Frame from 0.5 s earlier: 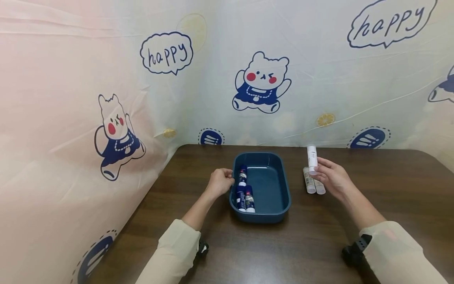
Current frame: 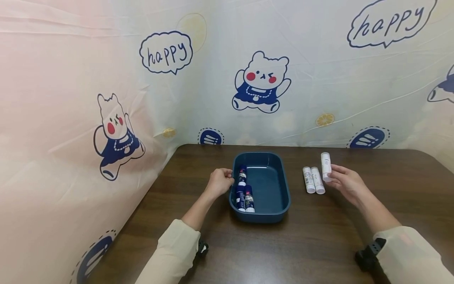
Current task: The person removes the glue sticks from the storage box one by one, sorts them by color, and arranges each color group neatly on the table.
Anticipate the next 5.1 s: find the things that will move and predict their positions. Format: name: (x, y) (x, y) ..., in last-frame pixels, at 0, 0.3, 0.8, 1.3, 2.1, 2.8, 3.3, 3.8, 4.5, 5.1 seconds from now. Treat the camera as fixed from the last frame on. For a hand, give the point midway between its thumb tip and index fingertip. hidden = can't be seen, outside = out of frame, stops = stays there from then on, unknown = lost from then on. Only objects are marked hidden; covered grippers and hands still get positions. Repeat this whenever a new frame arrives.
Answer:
white glue stick: (326, 167) (328, 171) (329, 177) (327, 180) stops
right hand: (323, 170) (325, 173) (325, 179) (323, 182) (324, 184) (325, 182) (323, 169) (298, 168) (264, 169) (248, 182)

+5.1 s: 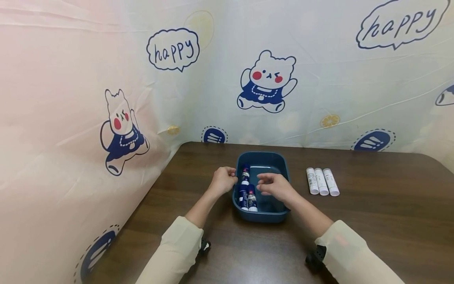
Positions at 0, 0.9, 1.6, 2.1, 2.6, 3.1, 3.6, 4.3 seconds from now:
dark blue glue stick: (253, 199) (253, 199) (252, 198) (253, 198) (253, 197) (252, 195) (252, 189) (254, 178)
right hand: (252, 181) (247, 195) (244, 197) (245, 197) (246, 196) (246, 192) (245, 186) (249, 175)

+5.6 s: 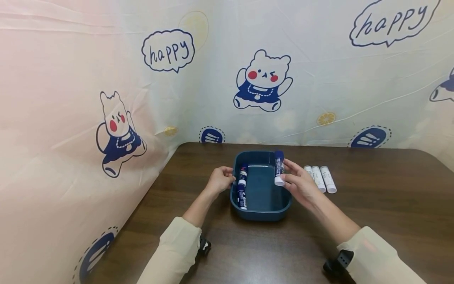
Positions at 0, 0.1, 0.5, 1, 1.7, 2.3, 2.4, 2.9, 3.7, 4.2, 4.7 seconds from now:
dark blue glue stick: (279, 168) (281, 170) (280, 171) (284, 175) (292, 185) (299, 194) (300, 196) (303, 203) (303, 210) stops
right hand: (276, 168) (278, 169) (285, 171) (293, 173) (301, 183) (307, 194) (308, 196) (311, 202) (312, 208) stops

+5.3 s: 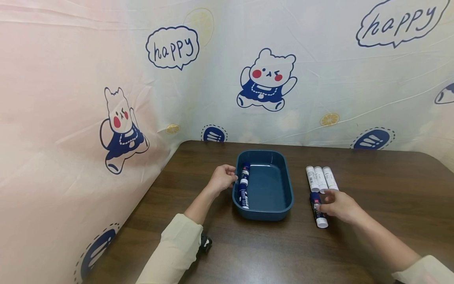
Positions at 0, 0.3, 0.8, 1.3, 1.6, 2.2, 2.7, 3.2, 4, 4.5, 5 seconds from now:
right hand: (315, 200) (309, 191) (293, 181) (279, 178) (269, 179) (253, 182) (243, 187) (239, 192) (236, 196) stops

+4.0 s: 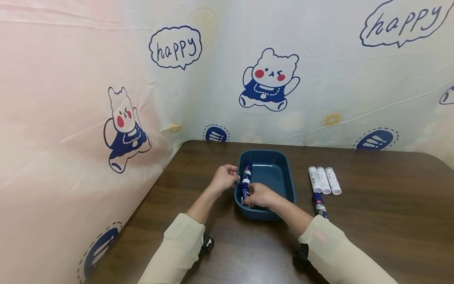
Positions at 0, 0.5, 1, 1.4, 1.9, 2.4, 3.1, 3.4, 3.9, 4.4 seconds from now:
dark blue glue stick: (245, 196) (246, 195) (246, 195) (245, 195) (246, 193) (245, 190) (245, 184) (245, 182) (248, 173) (254, 173)
right hand: (238, 195) (237, 198) (238, 197) (239, 195) (239, 191) (239, 187) (239, 180) (240, 178) (244, 172) (250, 170)

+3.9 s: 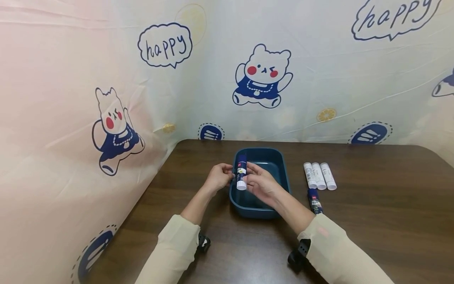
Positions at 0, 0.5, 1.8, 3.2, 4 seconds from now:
dark blue glue stick: (242, 172) (249, 171) (288, 172) (330, 190) (332, 202)
right hand: (238, 170) (245, 168) (284, 169) (328, 187) (328, 199)

